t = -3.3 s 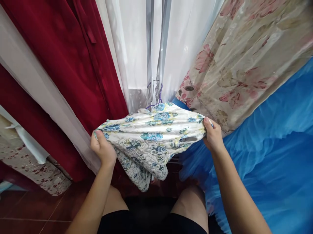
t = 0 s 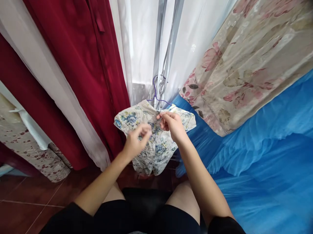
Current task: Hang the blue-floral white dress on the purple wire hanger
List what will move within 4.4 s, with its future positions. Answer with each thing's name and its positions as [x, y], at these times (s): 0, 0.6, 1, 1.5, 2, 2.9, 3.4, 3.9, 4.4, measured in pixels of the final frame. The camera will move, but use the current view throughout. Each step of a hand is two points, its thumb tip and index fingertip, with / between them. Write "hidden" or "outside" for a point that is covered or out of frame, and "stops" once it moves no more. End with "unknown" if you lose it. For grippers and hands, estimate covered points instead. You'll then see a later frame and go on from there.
blue-floral white dress: [155, 140] [146, 134] [165, 144] [169, 164] [161, 165] [165, 144] [155, 138] [151, 136] [156, 143]
purple wire hanger: [156, 103] [156, 103] [156, 103] [156, 103] [156, 103] [156, 103] [156, 103] [153, 100] [128, 95]
right hand: [160, 113]/[157, 118] [154, 135]/[152, 142] [169, 147]/[166, 149] [177, 146]/[167, 149] [177, 156]/[175, 151] [184, 104]/[185, 102] [177, 110]/[171, 113] [184, 111]/[183, 112] [172, 110]/[162, 106]

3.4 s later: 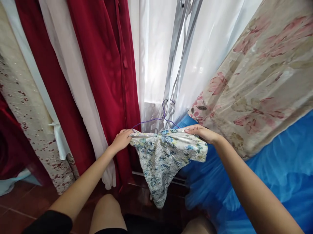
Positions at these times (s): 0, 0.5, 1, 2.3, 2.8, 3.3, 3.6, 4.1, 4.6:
blue-floral white dress: [164, 158] [161, 155] [165, 163] [180, 170] [164, 170] [161, 161] [168, 159] [165, 155] [161, 155]
purple wire hanger: [163, 124] [165, 123] [143, 117] [192, 122] [171, 125] [174, 126] stops
left hand: [131, 137]/[133, 134] [138, 125]/[134, 122] [146, 117]/[145, 120] [146, 156]/[159, 161] [153, 179]/[152, 171] [156, 179]/[154, 171] [161, 188]/[157, 177] [165, 187]/[165, 193] [160, 160]/[162, 155]
right hand: [186, 131]/[181, 133] [194, 132]/[193, 133] [181, 133]/[172, 129] [235, 151]/[228, 144] [212, 170]/[213, 169] [164, 177]/[167, 189] [170, 180]/[171, 192] [177, 159]/[174, 166] [173, 136]/[170, 140]

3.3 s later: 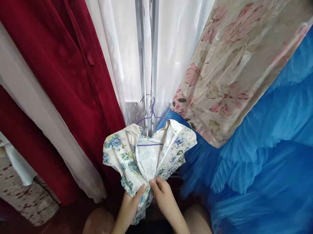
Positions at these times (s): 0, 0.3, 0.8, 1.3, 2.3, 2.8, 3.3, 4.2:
blue-floral white dress: [147, 162] [154, 159] [150, 156] [142, 157] [165, 165] [164, 186] [155, 200] [143, 162]
left hand: [143, 183]/[141, 174] [150, 191]/[144, 180] [153, 189]/[154, 196] [144, 161]/[146, 156] [141, 151]/[140, 154] [167, 163]/[170, 164] [130, 203]/[130, 201] [130, 128]/[129, 127]
right hand: [151, 178]/[155, 191] [157, 181]/[160, 193] [160, 157]/[158, 165] [153, 134]/[150, 139] [184, 167]/[182, 169] [175, 175]/[156, 176] [170, 190]/[166, 181] [166, 143]/[164, 141]

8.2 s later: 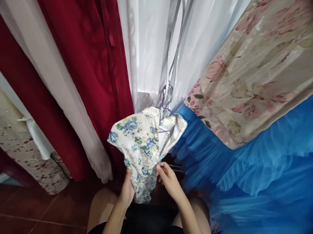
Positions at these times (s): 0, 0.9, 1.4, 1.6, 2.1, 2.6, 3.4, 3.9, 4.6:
blue-floral white dress: [144, 148] [157, 147] [157, 153] [158, 156] [152, 144] [157, 166] [183, 193] [179, 157] [157, 141]
right hand: [158, 166]/[158, 170] [159, 167]/[162, 179] [163, 119]/[162, 126] [165, 126]/[165, 132] [154, 140]/[157, 147] [165, 168]/[166, 177] [192, 186]/[190, 182] [189, 120]/[192, 122] [180, 122]/[180, 123]

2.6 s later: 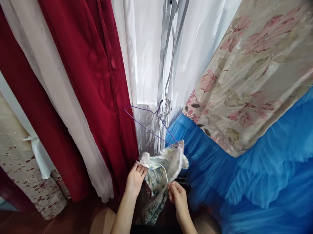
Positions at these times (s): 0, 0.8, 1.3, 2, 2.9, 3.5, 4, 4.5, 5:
blue-floral white dress: [160, 179] [190, 209] [182, 169] [159, 153] [161, 173] [145, 198] [159, 173] [161, 170] [164, 168]
purple wire hanger: [154, 125] [154, 125] [154, 125] [154, 125] [126, 123] [159, 157] [167, 125] [172, 125] [172, 125]
left hand: [139, 163]/[139, 164] [179, 215]/[176, 215] [171, 184]/[170, 185] [122, 126]/[123, 124] [128, 122]/[128, 127] [179, 152]/[184, 146] [131, 178]/[139, 170] [156, 196]/[154, 184] [164, 198]/[158, 185]
right hand: [169, 181]/[171, 192] [198, 200]/[196, 196] [188, 129]/[191, 131] [180, 133]/[180, 134] [181, 158]/[166, 159] [206, 172]/[199, 176] [204, 139]/[198, 142] [176, 181]/[171, 196] [181, 182]/[183, 193]

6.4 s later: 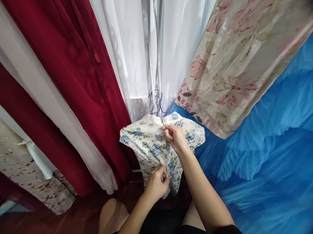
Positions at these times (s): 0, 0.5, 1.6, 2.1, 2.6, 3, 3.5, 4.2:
blue-floral white dress: [159, 148] [160, 157] [172, 172] [174, 190] [169, 171] [155, 160] [156, 159] [148, 159]
left hand: [165, 179]/[166, 180] [162, 132]/[166, 129] [159, 159]/[161, 162] [171, 179]/[174, 175] [134, 159]/[127, 158] [123, 137]/[120, 136] [125, 129]/[123, 134] [115, 115]/[119, 109]
right hand: [166, 124]/[164, 129] [167, 132]/[164, 139] [178, 156]/[175, 160] [183, 183]/[171, 176] [181, 155]/[182, 156] [175, 132]/[169, 127] [178, 139]/[173, 139] [175, 141]/[172, 142]

